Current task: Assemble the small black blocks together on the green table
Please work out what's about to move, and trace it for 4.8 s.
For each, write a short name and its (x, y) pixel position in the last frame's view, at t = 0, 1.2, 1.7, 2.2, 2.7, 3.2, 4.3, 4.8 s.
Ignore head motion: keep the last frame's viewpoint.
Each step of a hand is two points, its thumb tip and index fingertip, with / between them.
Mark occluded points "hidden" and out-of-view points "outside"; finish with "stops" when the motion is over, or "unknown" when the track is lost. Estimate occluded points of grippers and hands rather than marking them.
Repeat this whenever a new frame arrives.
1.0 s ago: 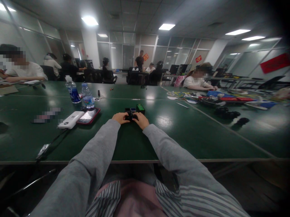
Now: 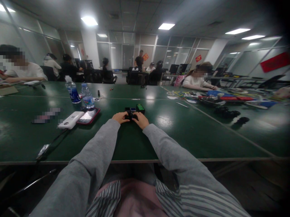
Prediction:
black block with blue panel: (133, 113) (133, 112) (134, 112) (134, 112) (134, 112) (134, 112) (139, 117) (173, 125)
left hand: (129, 121)/(127, 117) (128, 113)/(124, 116) (127, 113)/(122, 119) (127, 113)/(122, 119) (127, 113)/(122, 119) (127, 113)/(123, 119) (122, 113)/(120, 115) (121, 116)/(119, 112)
right hand: (133, 119)/(133, 114) (134, 119)/(134, 115) (134, 119)/(134, 114) (134, 118)/(134, 114) (134, 118)/(133, 114) (134, 118)/(133, 114) (141, 122)/(141, 115) unknown

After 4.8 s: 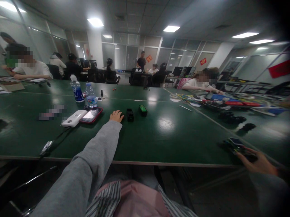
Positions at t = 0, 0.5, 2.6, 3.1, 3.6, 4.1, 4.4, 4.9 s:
black hollow block: (130, 115) (130, 115) hidden (181, 134) (126, 117) stops
black block with blue panel: (176, 128) (232, 143) hidden hidden hidden hidden hidden hidden

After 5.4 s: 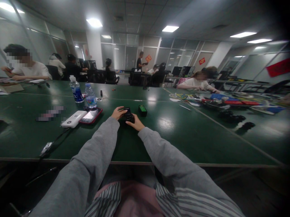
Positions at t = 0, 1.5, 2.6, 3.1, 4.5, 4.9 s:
left hand: (127, 110)/(124, 107) (129, 117)/(127, 110) (130, 117)/(129, 111) (130, 117)/(129, 110) (131, 116)/(129, 113) (130, 115)/(129, 113)
right hand: (127, 122)/(131, 113) (133, 116)/(135, 112) stops

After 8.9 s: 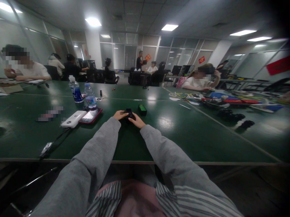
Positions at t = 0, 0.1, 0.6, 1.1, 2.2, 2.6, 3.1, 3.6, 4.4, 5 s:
black hollow block: (129, 115) (129, 114) (128, 113) (126, 113) (124, 112) (125, 112) (125, 112) (125, 111) (120, 112) (120, 111)
left hand: (129, 114)/(127, 112) (129, 114)/(126, 111) (129, 114)/(128, 108) (127, 113)/(127, 109) (128, 118)/(125, 108) (128, 118)/(125, 108) (129, 118)/(124, 108) (130, 116)/(125, 106) (123, 118)/(120, 107) (128, 118)/(128, 113)
right hand: (129, 118)/(130, 112) (128, 118)/(130, 112) (129, 118)/(131, 111) (132, 115)/(134, 108) (142, 116)/(143, 109) (139, 115)/(144, 110) (137, 117)/(139, 109) (139, 116)/(141, 109) (132, 115)/(135, 109) (134, 116)/(134, 111)

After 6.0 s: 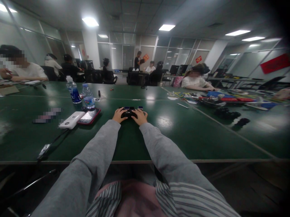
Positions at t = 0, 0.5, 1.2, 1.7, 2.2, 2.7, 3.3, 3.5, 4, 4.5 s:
black and green block: (140, 110) (139, 110) (137, 111) (137, 112) (137, 112) (137, 112) (138, 111) (139, 111) (189, 117) (229, 135)
left hand: (127, 118)/(127, 111) (126, 117)/(127, 110) (121, 110)/(121, 107) (125, 117)/(122, 109) (125, 117)/(122, 109) (119, 109)/(119, 106) (116, 116)/(118, 111) stops
right hand: (133, 116)/(132, 111) (133, 115)/(135, 107) (140, 112)/(138, 110) (139, 113)/(138, 111) (139, 113)/(138, 111) (137, 113)/(138, 109) (137, 113)/(139, 112) (138, 114)/(140, 112) (187, 122)/(191, 120) (223, 128)/(244, 119)

